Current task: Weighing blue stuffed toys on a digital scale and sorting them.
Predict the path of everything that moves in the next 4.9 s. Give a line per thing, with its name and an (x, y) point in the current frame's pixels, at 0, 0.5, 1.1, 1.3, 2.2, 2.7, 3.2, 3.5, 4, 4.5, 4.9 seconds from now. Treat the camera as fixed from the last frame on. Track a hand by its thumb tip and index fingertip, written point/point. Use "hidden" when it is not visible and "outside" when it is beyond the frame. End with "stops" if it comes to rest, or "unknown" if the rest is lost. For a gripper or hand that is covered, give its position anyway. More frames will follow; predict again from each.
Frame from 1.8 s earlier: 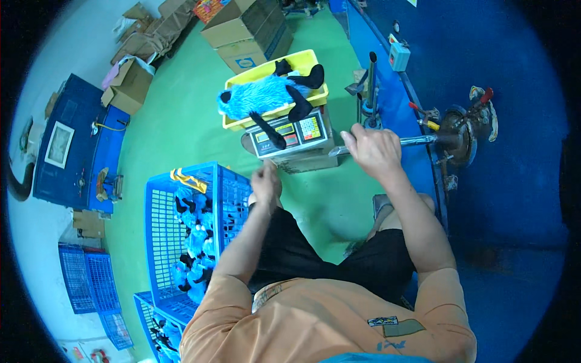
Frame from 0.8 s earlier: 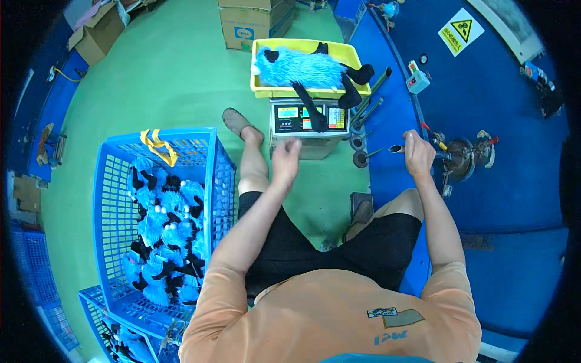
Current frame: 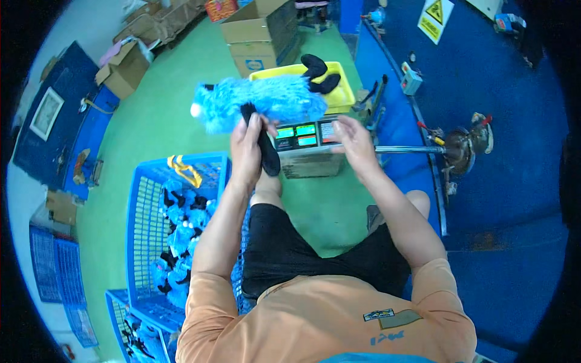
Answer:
blue furry stuffed toy with black limbs: (263, 100) (247, 230) (263, 212) (259, 212) (266, 208) (268, 208) (262, 221) (258, 227) (257, 228) (258, 226) (218, 217)
left hand: (256, 118)/(268, 125) (246, 254)/(234, 248) (266, 219)/(253, 205) (263, 221)/(251, 208) (267, 221)/(253, 205) (270, 224)/(255, 207) (280, 223)/(270, 208) (278, 226)/(272, 214) (277, 223)/(271, 216) (274, 223)/(271, 218) (207, 228)/(197, 223)
right hand: (338, 129)/(337, 125) (293, 198)/(293, 200) (290, 200)/(284, 192) (293, 204)/(285, 197) (298, 199)/(295, 197) (294, 197)/(294, 196) (285, 211)/(286, 212) (279, 223)/(280, 225) (276, 224)/(275, 222) (286, 223)/(288, 222) (307, 193)/(297, 186)

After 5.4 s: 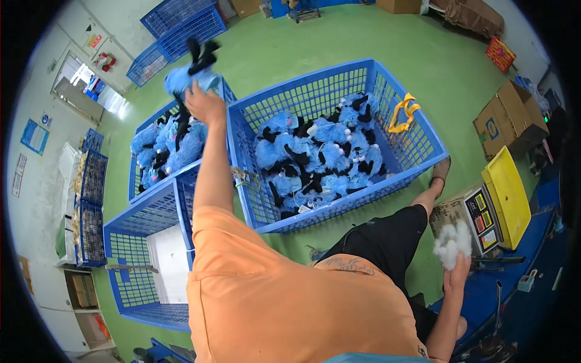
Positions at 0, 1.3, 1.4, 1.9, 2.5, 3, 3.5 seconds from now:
blue furry stuffed toy with black limbs: hidden hidden hidden hidden hidden (463, 210) (492, 244)
left hand: (214, 92)/(203, 79) (375, 197)/(374, 194) (356, 198)/(355, 195) (341, 184)/(339, 178) (358, 167)/(353, 166) (431, 208)/(431, 205) (475, 253)/(492, 240)
right hand: (457, 252)/(458, 238) outside outside outside (452, 347)/(451, 346) (477, 222)/(466, 214) (484, 247)/(495, 240)

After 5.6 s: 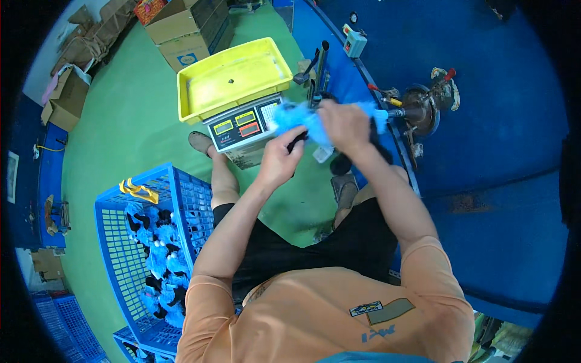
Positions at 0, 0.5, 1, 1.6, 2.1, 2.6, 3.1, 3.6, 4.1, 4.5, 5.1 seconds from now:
blue furry stuffed toy with black limbs: (329, 123) (371, 121) (367, 127) (364, 125) (366, 127) (382, 123) (383, 122) (378, 123) (364, 126) (363, 126) (353, 125)
left hand: (304, 145)/(307, 139) (291, 142)/(297, 125) (314, 133)/(314, 126) (304, 134)/(306, 132) (305, 139)/(305, 137) (326, 136)/(326, 133) (322, 124)/(321, 120) (322, 124)/(321, 121) (295, 132)/(295, 130) (286, 134)/(289, 135) (290, 137)/(291, 138)
right hand: (321, 111)/(328, 112) (346, 126)/(346, 116) (346, 127)/(344, 118) (345, 126)/(342, 117) (348, 128)/(345, 118) (362, 122)/(361, 115) (364, 121)/(362, 113) (361, 123)/(358, 112) (344, 129)/(340, 117) (336, 129)/(337, 117) (299, 137)/(304, 127)

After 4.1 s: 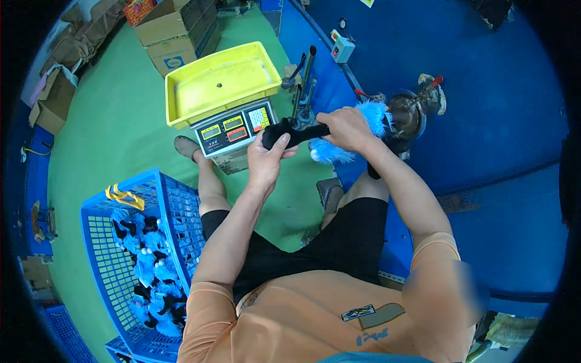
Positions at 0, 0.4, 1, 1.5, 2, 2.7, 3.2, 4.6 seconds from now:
left hand: (284, 137)/(284, 134) (275, 139)/(279, 140) (280, 142)/(280, 142) (291, 143)/(286, 141) (288, 141)/(286, 141) (290, 146)/(290, 143) (278, 148)/(277, 143) (285, 150)/(281, 141)
right hand: (333, 134)/(328, 122) (324, 133)/(325, 122) (289, 142)/(293, 132) (292, 135)/(295, 131) (296, 144)/(293, 136) (293, 146)/(295, 138) (292, 143)/(294, 139) (289, 140)/(291, 135)

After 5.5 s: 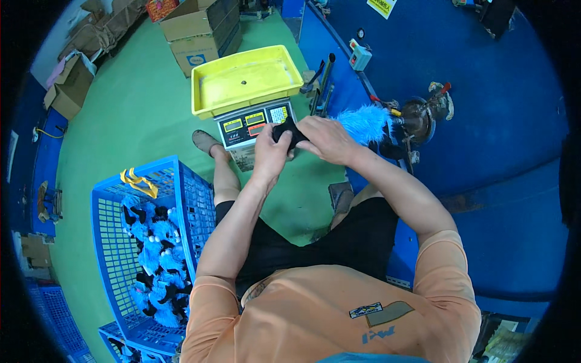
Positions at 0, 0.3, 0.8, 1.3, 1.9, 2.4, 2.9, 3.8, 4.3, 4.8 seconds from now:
left hand: (287, 133)/(286, 128) (298, 133)/(296, 130) (299, 136)/(297, 132) (291, 139)/(288, 131) (309, 141)/(302, 131) (306, 133)/(303, 132) (312, 127)/(304, 132) (313, 133)/(310, 136) (297, 145)/(292, 136) (289, 142)/(287, 137)
right hand: (303, 140)/(303, 132) (302, 133)/(302, 126) (307, 136)/(307, 130) (314, 137)/(312, 132) (314, 137)/(310, 129) (314, 138)/(315, 128) (316, 133)/(309, 121) (321, 138)/(313, 127) (304, 148)/(305, 136) (327, 137)/(331, 124)

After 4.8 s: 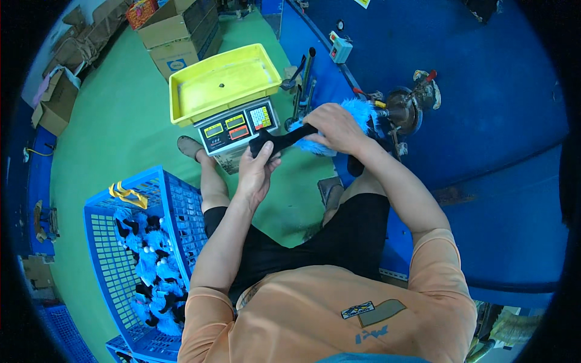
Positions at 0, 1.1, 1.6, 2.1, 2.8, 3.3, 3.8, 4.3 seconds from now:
blue furry stuffed toy with black limbs: (341, 125) (330, 125) (334, 132) (357, 127) (346, 131) (302, 139) (340, 116) (331, 126)
left hand: (269, 145)/(267, 139) (283, 130)/(290, 124) (310, 150)/(310, 142) (305, 122)/(308, 123) (278, 134)/(279, 132) (265, 148)/(260, 135) (308, 123)/(296, 116) (299, 131)/(292, 120)
right hand: (308, 135)/(311, 122) (341, 151)/(328, 144) (304, 142)/(296, 121) (346, 126)/(339, 112) (317, 133)/(323, 121) (286, 111)/(302, 115) (338, 93)/(345, 94) (317, 141)/(319, 98)

